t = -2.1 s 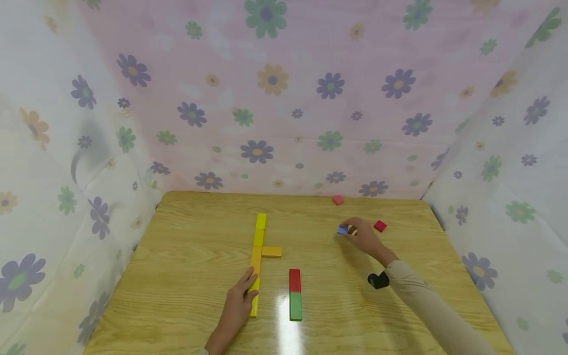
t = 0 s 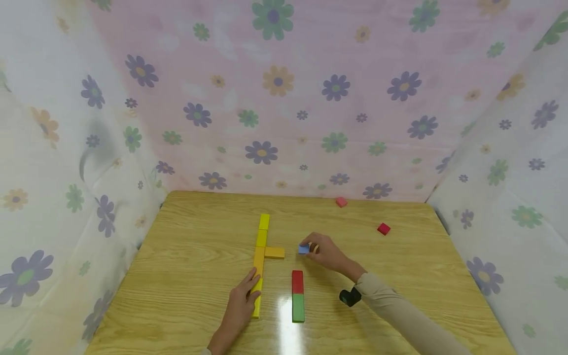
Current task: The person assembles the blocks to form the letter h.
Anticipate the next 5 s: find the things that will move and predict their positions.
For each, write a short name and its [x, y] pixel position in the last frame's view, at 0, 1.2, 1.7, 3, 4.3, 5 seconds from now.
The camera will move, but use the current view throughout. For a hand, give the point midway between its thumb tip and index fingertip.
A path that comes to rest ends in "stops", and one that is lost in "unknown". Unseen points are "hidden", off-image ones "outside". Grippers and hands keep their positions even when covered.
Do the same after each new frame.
small blue square block: [304, 250] [291, 253] stops
right hand: [308, 252] [295, 255] [293, 256] [328, 246] [363, 238] [377, 230]

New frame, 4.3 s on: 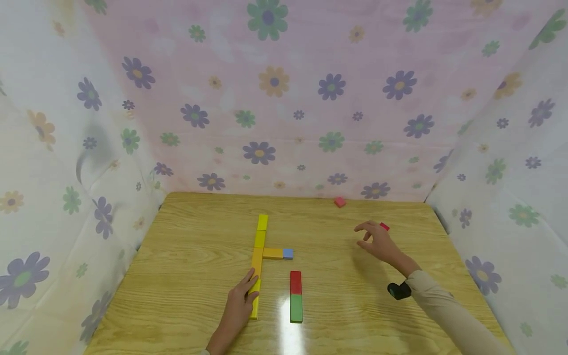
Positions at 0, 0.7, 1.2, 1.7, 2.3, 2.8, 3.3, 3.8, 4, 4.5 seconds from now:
small crimson square block: [384, 227] [384, 227] [384, 227] [382, 227] [378, 227] [366, 229] [353, 233] [340, 235] [335, 237] [324, 242]
right hand: [361, 238] [375, 230] [386, 225] [388, 228] [385, 230] [373, 232] [360, 236] [346, 238] [342, 240] [330, 246]

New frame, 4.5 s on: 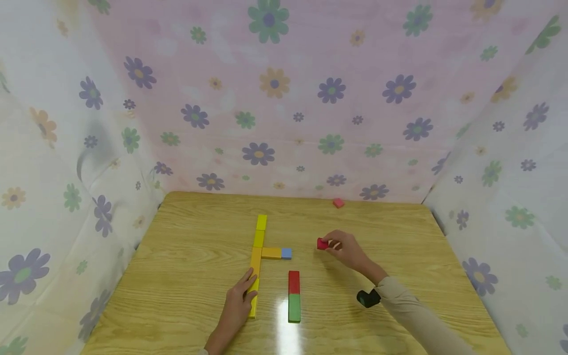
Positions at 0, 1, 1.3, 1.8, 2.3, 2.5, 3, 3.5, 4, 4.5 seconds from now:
small crimson square block: [322, 244] [306, 251] [303, 252] [300, 253] stops
right hand: [328, 247] [313, 254] [309, 254] [306, 256] [303, 257] [302, 257] [305, 252] [315, 239] [325, 224] [332, 213]

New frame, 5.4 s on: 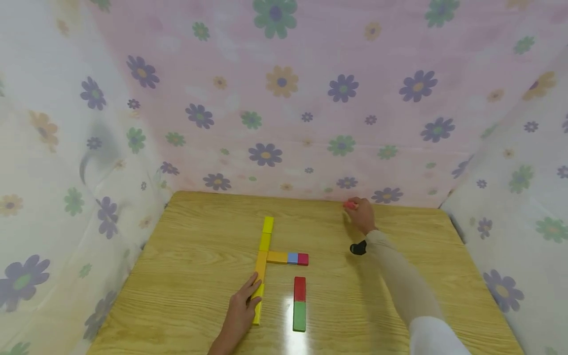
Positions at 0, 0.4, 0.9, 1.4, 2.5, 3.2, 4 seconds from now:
small pink square block: [349, 205] [347, 206] [346, 206] [343, 214] [336, 224] [327, 237] [315, 251]
right hand: [351, 205] [351, 208] [349, 210] [347, 213] [340, 226] [331, 239] [318, 254]

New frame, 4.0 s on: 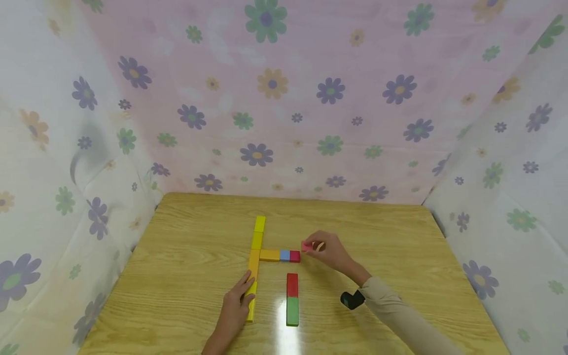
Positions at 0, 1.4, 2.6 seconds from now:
small pink square block: [306, 247] [292, 268] [296, 266]
right hand: [309, 249] [295, 272] unknown

